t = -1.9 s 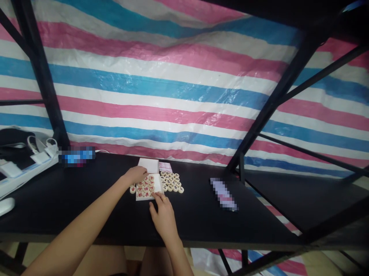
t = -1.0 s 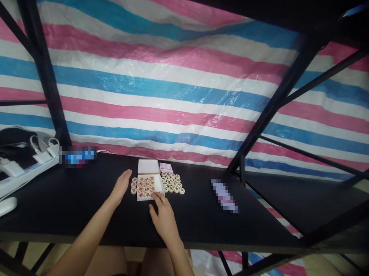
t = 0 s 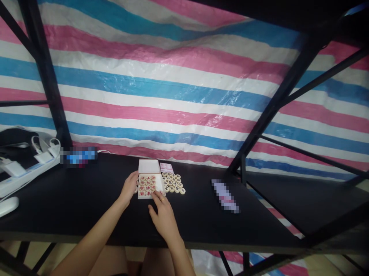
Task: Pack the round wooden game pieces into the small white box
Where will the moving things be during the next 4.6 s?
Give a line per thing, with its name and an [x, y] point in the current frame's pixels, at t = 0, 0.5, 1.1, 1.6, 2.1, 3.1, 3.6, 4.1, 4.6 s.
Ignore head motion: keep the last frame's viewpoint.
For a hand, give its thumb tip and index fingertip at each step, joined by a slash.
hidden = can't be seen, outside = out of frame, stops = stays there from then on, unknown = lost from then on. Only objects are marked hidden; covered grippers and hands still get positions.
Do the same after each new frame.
left hand: [137, 173]/[141, 171] [131, 194]/[133, 194] [133, 196]/[136, 192] [133, 197]/[136, 194] [135, 197]/[138, 197] [136, 199]/[138, 203] [142, 203]/[145, 199] [138, 199]/[143, 199] [138, 199]/[141, 201]
right hand: [152, 205]/[150, 192] [157, 203]/[153, 199] [154, 206]/[150, 204] [154, 206]/[150, 204] [154, 206]/[150, 205] [161, 192]/[156, 188] [163, 193]/[159, 192] [162, 194]/[158, 193] [160, 197]/[158, 196]

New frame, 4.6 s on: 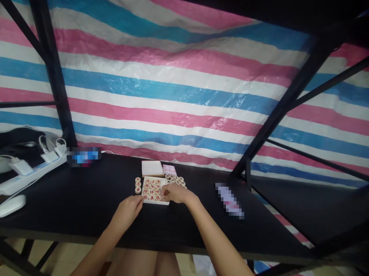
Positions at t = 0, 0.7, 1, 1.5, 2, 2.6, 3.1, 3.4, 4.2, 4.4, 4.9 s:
round wooden piece with red character: [164, 195] [151, 205] [150, 207] [149, 208] [150, 208] [150, 206] [151, 206] [149, 204] [137, 197] stops
left hand: [141, 201]/[145, 203] [149, 208]/[152, 211] [148, 206]/[151, 209] [148, 211]/[153, 203] [149, 213]/[152, 206] [149, 211]/[154, 202] [149, 209]/[151, 202] [149, 207]/[150, 203] [137, 201]/[139, 201] [135, 202]/[138, 202] [133, 204]/[137, 202]
right hand: [164, 199]/[162, 198] [153, 205]/[153, 203] [151, 206]/[150, 209] [152, 205]/[151, 211] [149, 209]/[148, 208] [151, 208]/[149, 208] [152, 208]/[151, 207] [151, 210]/[150, 207] [156, 207]/[153, 204] [156, 207]/[152, 205] [162, 199]/[157, 198]

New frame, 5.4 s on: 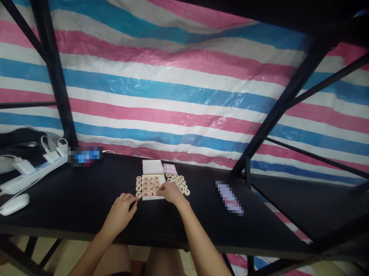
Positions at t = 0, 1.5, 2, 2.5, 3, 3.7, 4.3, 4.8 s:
round wooden piece with red character: [158, 192] [150, 209] [147, 208] [147, 208] [149, 211] [141, 195] [134, 180] [133, 180]
left hand: [135, 203]/[140, 202] [147, 207]/[147, 212] [145, 211]/[148, 207] [146, 211]/[149, 207] [145, 214]/[149, 211] [138, 196]/[140, 196] [130, 179]/[132, 180] [130, 182]/[134, 181]
right hand: [158, 193]/[159, 195] [149, 212]/[146, 210] [149, 211]/[147, 209] [151, 213]/[148, 206] [152, 213]/[147, 209] [151, 209]/[149, 203] [153, 207]/[150, 205] [157, 187]/[157, 189]

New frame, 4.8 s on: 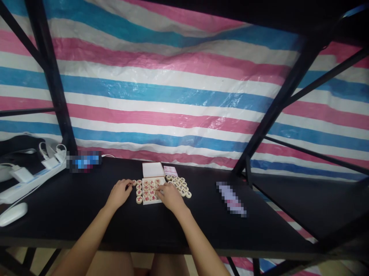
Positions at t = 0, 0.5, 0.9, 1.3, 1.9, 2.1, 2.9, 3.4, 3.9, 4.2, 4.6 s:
round wooden piece with red character: [157, 191] [158, 194] [156, 209] [154, 211] [155, 212] [155, 213] [155, 213] [154, 213] [132, 188] stops
left hand: [131, 185]/[135, 184] [142, 196]/[145, 196] [153, 211]/[155, 212] [154, 213]/[154, 215] [153, 211]/[156, 212] [154, 212]/[154, 215] [154, 213]/[154, 216] [152, 212]/[153, 215] [129, 187]/[126, 193] [131, 188]/[128, 197] [132, 192]/[134, 194]
right hand: [158, 191]/[158, 192] [160, 200]/[158, 194] [155, 215]/[154, 208] [156, 209]/[152, 208] [156, 210]/[152, 209] [155, 212]/[150, 211] [156, 214]/[150, 210] [154, 214]/[151, 207] [158, 211]/[153, 207] [165, 190]/[160, 188] [160, 188]/[159, 185]

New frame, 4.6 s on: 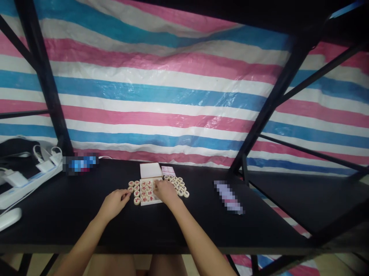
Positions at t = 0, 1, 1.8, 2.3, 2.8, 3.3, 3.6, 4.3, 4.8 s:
round wooden piece with red character: [156, 186] [151, 211] [151, 209] [152, 212] [151, 212] [147, 210] [124, 198] [129, 196] [129, 197]
left hand: [130, 194]/[131, 196] [149, 213]/[150, 217] [150, 215]/[152, 219] [149, 213]/[151, 219] [149, 213]/[151, 218] [143, 210]/[143, 215] [124, 196]/[120, 206] [130, 200]/[132, 205] [129, 202]/[133, 204]
right hand: [157, 189]/[156, 186] [153, 212]/[148, 208] [153, 212]/[149, 210] [153, 213]/[148, 211] [155, 216]/[148, 210] [150, 221]/[147, 209] [151, 217]/[148, 211] [154, 215]/[149, 213] [158, 182]/[156, 181]

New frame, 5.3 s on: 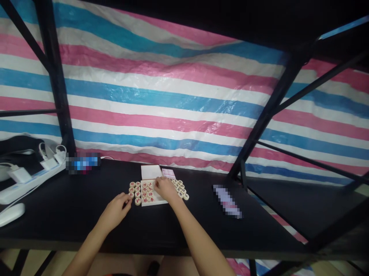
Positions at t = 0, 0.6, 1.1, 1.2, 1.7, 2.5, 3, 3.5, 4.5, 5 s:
round wooden piece with red character: [157, 184] [155, 207] [152, 211] stops
left hand: [130, 201]/[133, 204] [152, 215]/[154, 217] [151, 211]/[152, 217] [151, 211]/[152, 217] [151, 211]/[152, 216] [151, 211]/[152, 216] [151, 210]/[152, 216] [150, 208]/[151, 215] [152, 210]/[151, 206] [152, 213]/[152, 212]
right hand: [157, 184]/[156, 184] [154, 207]/[155, 205] [154, 209]/[154, 213] [154, 209]/[154, 213] [154, 209]/[153, 214] [154, 211]/[153, 214] [155, 212]/[153, 213] [153, 216]/[152, 212] [153, 214]/[151, 209] [153, 214]/[152, 213]

